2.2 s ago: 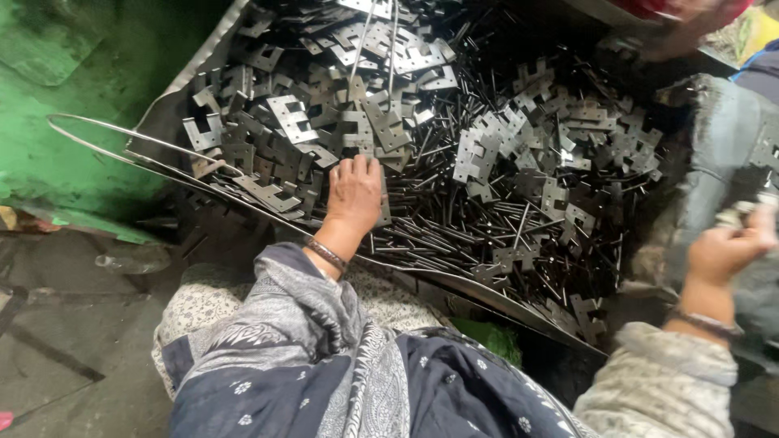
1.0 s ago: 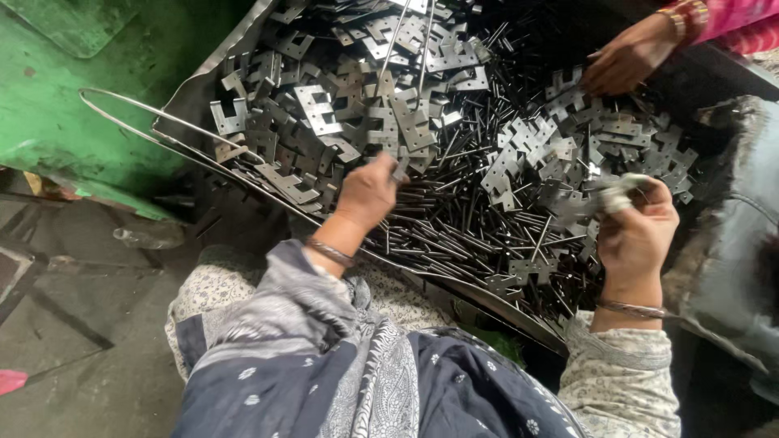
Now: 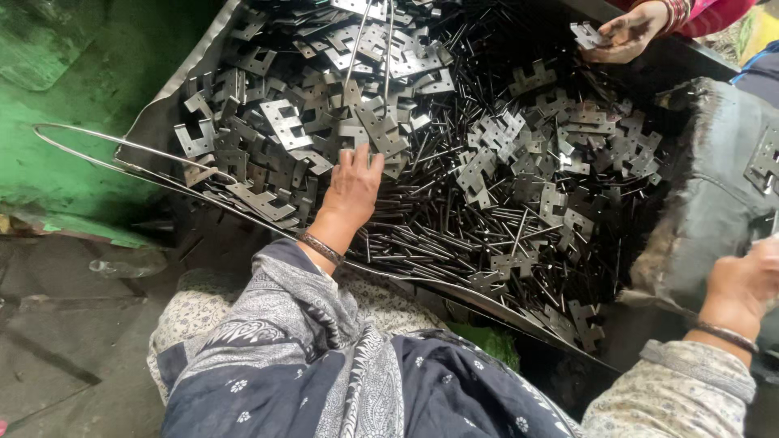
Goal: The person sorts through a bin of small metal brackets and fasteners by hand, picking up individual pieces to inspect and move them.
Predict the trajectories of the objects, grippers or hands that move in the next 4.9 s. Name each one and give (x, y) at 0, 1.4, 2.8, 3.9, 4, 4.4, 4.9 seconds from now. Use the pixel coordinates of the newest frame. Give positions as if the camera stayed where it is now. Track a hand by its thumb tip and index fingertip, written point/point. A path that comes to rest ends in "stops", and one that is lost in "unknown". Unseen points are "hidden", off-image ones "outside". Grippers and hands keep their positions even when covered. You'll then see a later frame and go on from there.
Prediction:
notched steel hinge leaf: (353, 136) (336, 196) (728, 251) (728, 251) (728, 251) hidden hidden
notched steel hinge leaf: hidden (536, 202) (744, 255) (744, 255) (744, 255) hidden hidden
notched steel hinge leaf: hidden hidden (364, 156) (419, 221) (434, 189) (705, 200) (760, 227)
notched steel hinge leaf: hidden (476, 184) (478, 177) (431, 228) (453, 204) (717, 197) (766, 228)
left hand: (368, 182)/(378, 157) (356, 203)/(359, 185) (364, 142)/(379, 150) (411, 180)/(432, 188) (436, 184)/(436, 183) (402, 176)/(414, 152) (381, 165)/(378, 165)

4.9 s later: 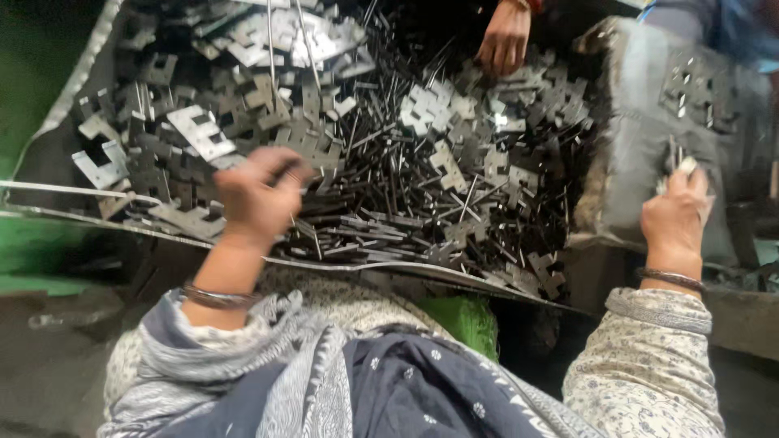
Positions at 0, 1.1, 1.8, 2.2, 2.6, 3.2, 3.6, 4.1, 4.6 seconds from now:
notched steel hinge leaf: (286, 173) (345, 216) (356, 231) (388, 196) hidden hidden hidden hidden hidden
notched steel hinge leaf: hidden (451, 216) (372, 230) (396, 195) hidden hidden hidden hidden hidden
notched steel hinge leaf: hidden hidden hidden hidden hidden (270, 187) (266, 166) (337, 230) (273, 186)
notched steel hinge leaf: hidden hidden hidden hidden hidden (450, 247) (501, 215) (477, 226) (470, 204)
left hand: (298, 171)/(295, 172) (342, 215)/(339, 214) (358, 215)/(381, 211) (356, 212)/(335, 188) (240, 201)/(234, 199) (252, 159)/(273, 167) (296, 172)/(307, 174) (327, 226)/(330, 227) (297, 181)/(301, 181)
right hand: (661, 191)/(670, 171) (460, 228)/(452, 200) (375, 238)/(358, 201) (411, 210)/(403, 176) (620, 155)/(633, 139) (457, 246)/(450, 230) (511, 193)/(493, 185) (474, 211)/(464, 201) (471, 202)/(467, 179)

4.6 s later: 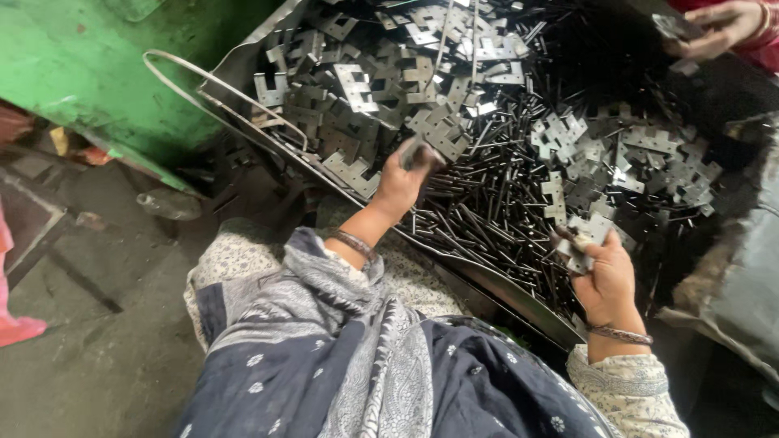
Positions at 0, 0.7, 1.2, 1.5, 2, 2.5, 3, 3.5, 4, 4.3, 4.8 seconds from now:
notched steel hinge leaf: (416, 153) (445, 214) outside outside stops
notched steel hinge leaf: (587, 241) (454, 221) outside outside stops
notched steel hinge leaf: hidden hidden hidden (402, 159) (490, 180) (402, 167) (450, 196) (455, 208) (610, 207) outside outside
notched steel hinge leaf: hidden hidden hidden hidden hidden hidden (573, 232) (476, 211) (601, 215) outside outside
left hand: (434, 157)/(435, 159) (447, 183)/(469, 188) (386, 200)/(371, 185) (385, 169)/(380, 166) (443, 185)/(479, 162) (410, 181)/(407, 139) (447, 216)/(454, 166) (476, 236)/(484, 191) (467, 200)/(470, 196) (471, 226)/(476, 225) (458, 224)/(464, 228)
right hand: (584, 239)/(588, 217) (465, 236)/(463, 201) outside (639, 222)/(647, 209) (587, 198)/(592, 183) (541, 201)/(545, 181) (577, 249)/(561, 225) (482, 246)/(483, 213) (589, 241)/(587, 205) (733, 275)/(762, 251) outside

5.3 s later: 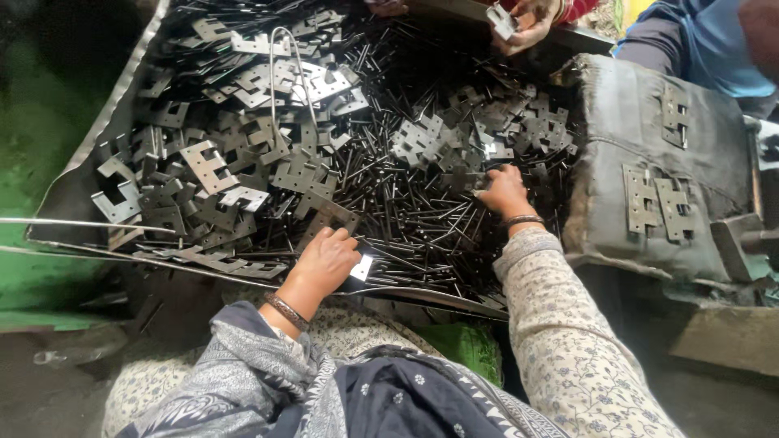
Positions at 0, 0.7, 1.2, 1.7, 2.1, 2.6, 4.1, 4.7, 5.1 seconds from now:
shiny steel hinge leaf: (355, 264) (290, 237) (285, 262) (292, 268) (334, 278) (347, 245) (618, 198) hidden hidden
notched steel hinge leaf: hidden (464, 187) (442, 202) (452, 201) (435, 235) (367, 241) hidden hidden hidden
notched steel hinge leaf: hidden hidden hidden hidden hidden hidden (207, 250) (312, 231) (334, 264)
notched steel hinge leaf: hidden hidden hidden hidden hidden hidden (425, 229) (466, 226) (339, 270)
left hand: (349, 261)/(350, 265) (309, 215)/(307, 207) (313, 238)/(322, 228) (316, 245)/(328, 236) (344, 250)/(374, 246) (342, 247)/(379, 232) (243, 229)/(240, 183) (325, 230)/(335, 224) (339, 227)/(371, 230)
right hand: (475, 193)/(486, 170) (486, 184)/(488, 171) (460, 194)/(456, 181) (477, 194)/(477, 182) (438, 233)/(423, 225) (388, 263)/(367, 227) (453, 231)/(445, 211) (482, 219)/(483, 193) (377, 273)/(352, 243)

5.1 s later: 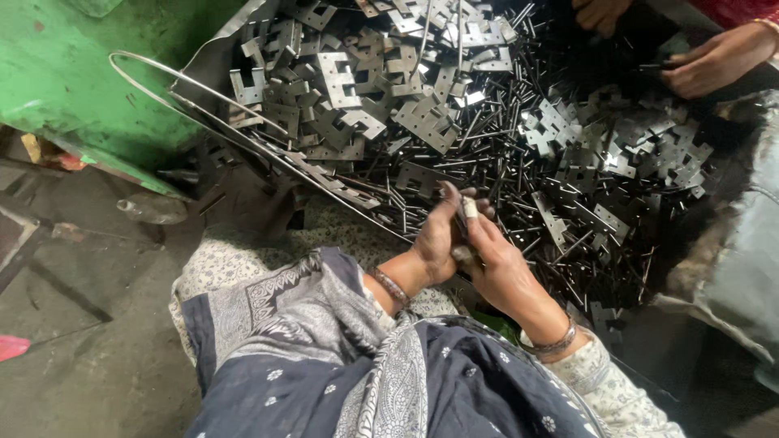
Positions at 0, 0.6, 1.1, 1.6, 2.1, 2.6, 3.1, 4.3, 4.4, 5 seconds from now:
notched steel hinge leaf: (460, 219) outside (778, 272) (778, 272) hidden hidden hidden hidden hidden hidden
notched steel hinge leaf: (466, 226) outside outside outside hidden hidden hidden hidden hidden hidden
notched steel hinge leaf: (420, 180) (462, 191) (446, 177) (441, 169) (437, 162) (468, 203) outside (767, 275) (767, 275) hidden
notched steel hinge leaf: hidden (556, 216) (544, 221) (628, 208) (547, 224) (479, 209) outside outside outside hidden
notched steel hinge leaf: hidden hidden hidden hidden hidden hidden hidden (459, 213) (463, 206) (394, 189)
notched steel hinge leaf: hidden hidden hidden hidden hidden hidden hidden (506, 272) (506, 269) (514, 250)
left hand: (456, 186)/(485, 201) (421, 197)/(429, 186) (428, 184)/(429, 173) (442, 168)/(453, 155) (446, 169)/(449, 166) (481, 210)/(481, 188) (369, 178)/(359, 183) (451, 202)/(451, 202) (457, 200)/(457, 197) (407, 170)/(416, 162)
right hand: (478, 244)/(470, 206) outside (549, 197)/(546, 183) (648, 197)/(646, 181) (542, 221)/(545, 196) (481, 237)/(484, 199) outside (565, 239)/(571, 211) (522, 272)/(527, 223) (524, 278)/(503, 253)

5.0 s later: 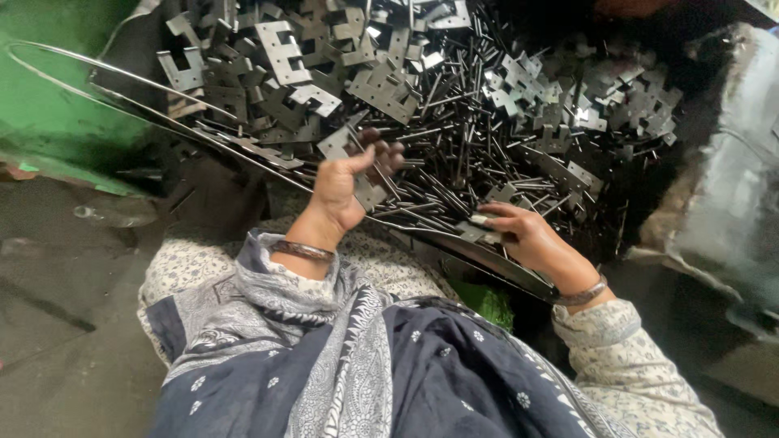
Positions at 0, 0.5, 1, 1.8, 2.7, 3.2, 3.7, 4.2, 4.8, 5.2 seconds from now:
notched steel hinge leaf: (353, 168) (413, 190) (746, 156) (757, 209) hidden hidden hidden hidden hidden hidden
notched steel hinge leaf: (487, 219) (426, 198) (759, 160) (770, 212) hidden hidden hidden hidden hidden hidden
shiny steel hinge leaf: hidden hidden hidden (338, 89) (442, 183) outside (765, 210) (765, 210) (765, 210) hidden
notched steel hinge leaf: hidden (518, 207) (518, 207) (513, 202) (453, 190) outside (777, 215) (777, 215) (777, 215) hidden
notched steel hinge leaf: hidden hidden hidden hidden hidden (391, 84) (414, 113) (415, 171) (419, 195) (495, 164)
notched steel hinge leaf: hidden hidden hidden hidden hidden hidden (547, 171) (580, 163) (467, 181) (504, 178)
left hand: (368, 146)/(376, 136) (423, 166)/(441, 168) (338, 127)/(337, 109) (354, 65)/(355, 27) (440, 147)/(461, 148) (396, 95)/(347, 52) (425, 115)/(436, 92) (414, 168)/(416, 169) (417, 162)/(443, 167) (475, 157)/(469, 148)
right hand: (500, 246)/(476, 223) (443, 215)/(432, 183) (720, 188)/(745, 161) (517, 223)/(513, 190) (467, 206)/(474, 157) outside (552, 184)/(570, 157) (586, 174)/(587, 154) (472, 205)/(460, 193) (515, 188)/(515, 156)

